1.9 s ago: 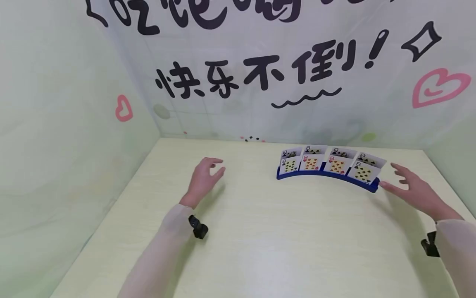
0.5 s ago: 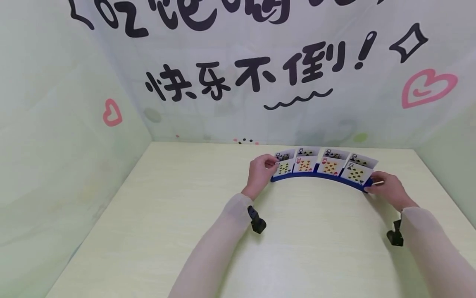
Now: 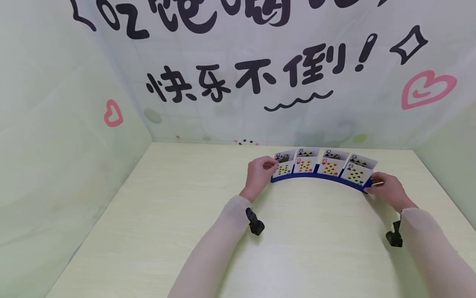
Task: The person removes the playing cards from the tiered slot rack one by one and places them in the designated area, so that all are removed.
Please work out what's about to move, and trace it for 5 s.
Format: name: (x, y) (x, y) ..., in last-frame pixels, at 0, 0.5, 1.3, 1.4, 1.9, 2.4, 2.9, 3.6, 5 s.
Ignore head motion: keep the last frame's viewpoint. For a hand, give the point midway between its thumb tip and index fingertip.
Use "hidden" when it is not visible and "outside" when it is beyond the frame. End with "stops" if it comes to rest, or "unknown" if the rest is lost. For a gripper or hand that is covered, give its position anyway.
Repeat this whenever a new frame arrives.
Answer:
nine of spades playing card: (283, 170) (274, 169) (238, 173) (231, 173) (202, 172) (183, 176) (171, 184) (170, 190) (169, 190)
left hand: (270, 164) (260, 163) (223, 164) (217, 164) (188, 161) (171, 164) (160, 170) (159, 178) (159, 179)

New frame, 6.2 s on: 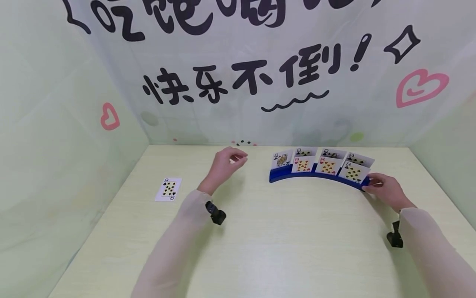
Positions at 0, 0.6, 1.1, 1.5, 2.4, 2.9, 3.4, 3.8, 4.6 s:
queen of clubs playing card: (282, 160) (282, 160) (283, 161) (279, 160) (254, 164) (229, 171) (208, 176) (197, 182) (192, 191)
left hand: (239, 157) (269, 155) (271, 156) (267, 154) (240, 155) (217, 160) (197, 163) (186, 170) (180, 178)

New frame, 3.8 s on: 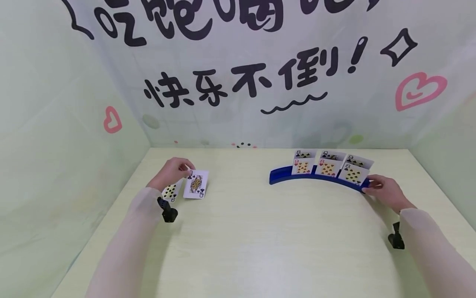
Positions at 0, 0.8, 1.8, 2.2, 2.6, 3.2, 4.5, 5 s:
queen of clubs playing card: (196, 184) (191, 193) (191, 188) stops
left hand: (186, 171) (180, 180) (183, 177) (183, 177) (192, 172) (234, 166) (287, 159) (290, 163)

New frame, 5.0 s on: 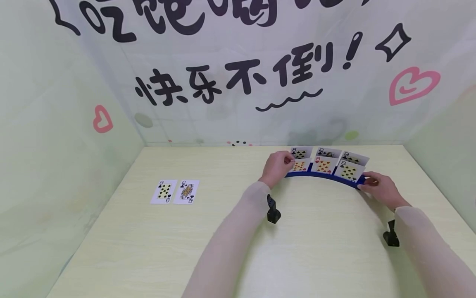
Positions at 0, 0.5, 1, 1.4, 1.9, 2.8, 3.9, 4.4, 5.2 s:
nine of hearts playing card: (299, 166) (298, 166) (289, 165) (276, 163) (252, 174) (216, 188) (211, 191) stops
left hand: (286, 162) (287, 161) (277, 158) (263, 155) (240, 164) (205, 176) (200, 180) (199, 180) (226, 163)

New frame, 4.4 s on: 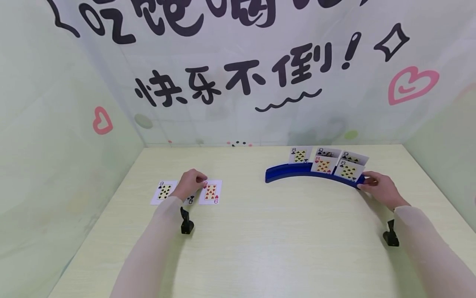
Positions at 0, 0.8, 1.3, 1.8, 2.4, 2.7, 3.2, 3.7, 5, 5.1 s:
eight of clubs playing card: (300, 155) (300, 155) (300, 155) (300, 155) (300, 156) (300, 156) (295, 157) (284, 155) (239, 176) (237, 178)
left hand: (199, 181) (226, 164) (258, 157) (279, 149) (290, 149) (288, 150) (284, 150) (271, 148) (228, 165) (227, 167)

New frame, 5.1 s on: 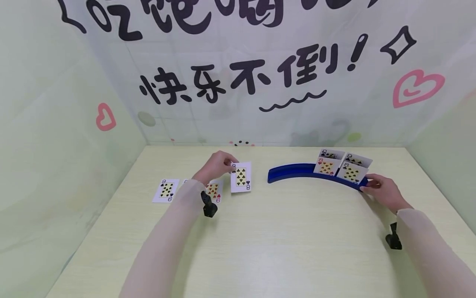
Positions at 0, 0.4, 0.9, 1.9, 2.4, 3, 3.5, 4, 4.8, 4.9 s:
eight of clubs playing card: (241, 177) (240, 185) (237, 187) (237, 194) stops
left hand: (230, 166) (228, 174) (225, 177) (226, 183) (236, 176) (277, 169) (305, 162) (312, 161) (319, 164) (319, 164)

